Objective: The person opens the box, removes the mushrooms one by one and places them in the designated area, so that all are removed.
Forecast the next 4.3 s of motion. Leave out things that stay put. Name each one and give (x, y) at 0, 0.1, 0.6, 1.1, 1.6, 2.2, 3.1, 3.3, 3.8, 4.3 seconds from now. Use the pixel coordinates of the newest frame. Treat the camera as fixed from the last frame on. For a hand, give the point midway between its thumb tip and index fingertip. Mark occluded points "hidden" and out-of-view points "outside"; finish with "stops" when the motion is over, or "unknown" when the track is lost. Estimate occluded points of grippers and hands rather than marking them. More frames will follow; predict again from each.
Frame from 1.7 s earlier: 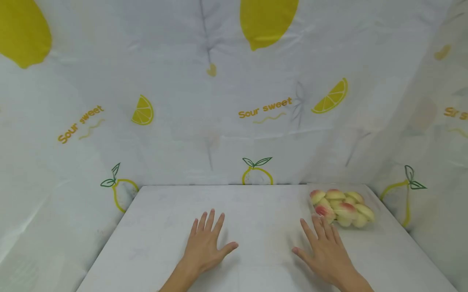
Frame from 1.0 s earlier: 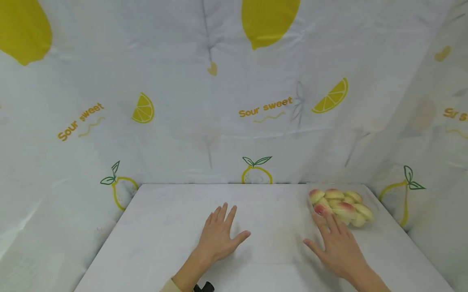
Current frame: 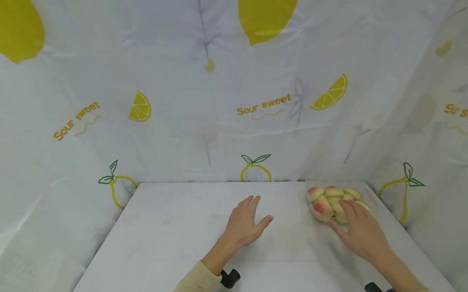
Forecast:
clear plastic clamshell box: (339, 203) (339, 203) (339, 203) (339, 203) (339, 203) (341, 204) (338, 205) (337, 206) (332, 208) (325, 208)
yellow toy mushroom with red-tipped cap: (341, 209) (341, 209) (341, 209) (341, 209) (341, 209) (341, 209) (341, 212) (341, 213) (336, 215) (327, 217)
left hand: (271, 207) (273, 207) (281, 204) (289, 200) (294, 200) (300, 201) (317, 202) (319, 202) (320, 204) (312, 206)
right hand: (340, 214) (343, 213) (356, 206) (372, 203) (375, 203) (374, 203) (372, 207) (370, 208) (367, 211) (358, 212)

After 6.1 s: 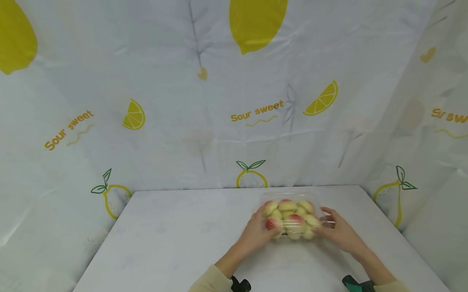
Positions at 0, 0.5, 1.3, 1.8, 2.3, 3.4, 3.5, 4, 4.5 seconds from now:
clear plastic clamshell box: (292, 217) (283, 218) (270, 219) (264, 220) (258, 221) (252, 226) stops
yellow toy mushroom with red-tipped cap: (295, 225) (287, 226) (273, 229) (266, 230) (260, 231) (254, 236) stops
left hand: (279, 217) (269, 219) (256, 222) (248, 224) (241, 224) (234, 229) stops
right hand: (323, 219) (314, 220) (301, 222) (293, 224) (287, 225) (285, 232) (285, 233) (289, 236) (291, 235)

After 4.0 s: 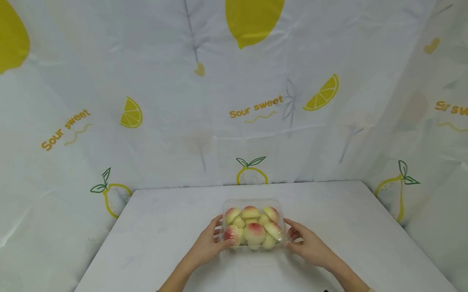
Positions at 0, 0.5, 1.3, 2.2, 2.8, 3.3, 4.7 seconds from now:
right hand: (290, 233) (292, 233) (291, 232) (290, 231) (288, 226) (289, 221) (291, 199)

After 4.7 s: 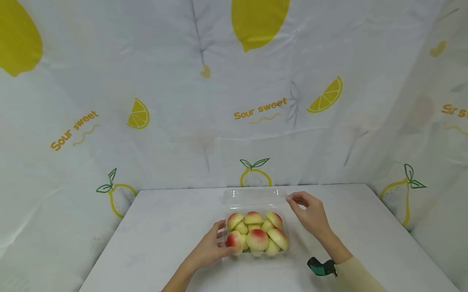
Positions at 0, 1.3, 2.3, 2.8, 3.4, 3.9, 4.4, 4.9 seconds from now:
right hand: (295, 201) (291, 189) (288, 197) (288, 204) (288, 207) (290, 207) (286, 213) (278, 220)

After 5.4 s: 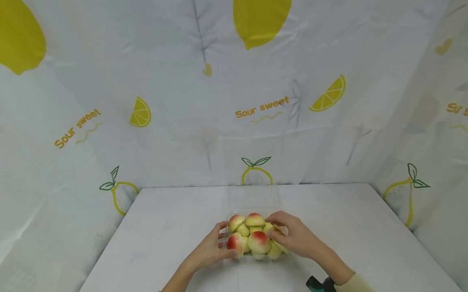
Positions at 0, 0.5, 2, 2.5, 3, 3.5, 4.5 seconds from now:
yellow toy mushroom with red-tipped cap: (259, 244) (259, 244) (258, 244) (257, 242) (256, 241) (260, 238) (275, 235)
right hand: (270, 230) (264, 240) (261, 243) (260, 240) (258, 240) (263, 235) (278, 231)

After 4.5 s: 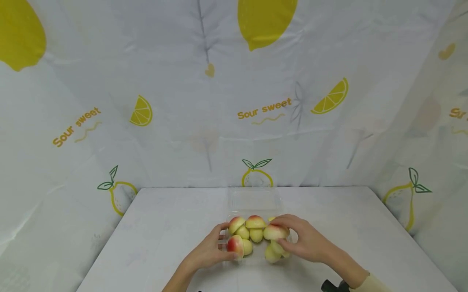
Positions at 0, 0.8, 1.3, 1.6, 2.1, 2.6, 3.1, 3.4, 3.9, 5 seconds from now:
yellow toy mushroom with red-tipped cap: (276, 238) (296, 224) (306, 215) (308, 214) stops
right hand: (279, 234) (299, 220) (310, 211) (313, 208) (315, 212) (313, 210) (315, 208) (317, 207) (308, 210) (285, 235)

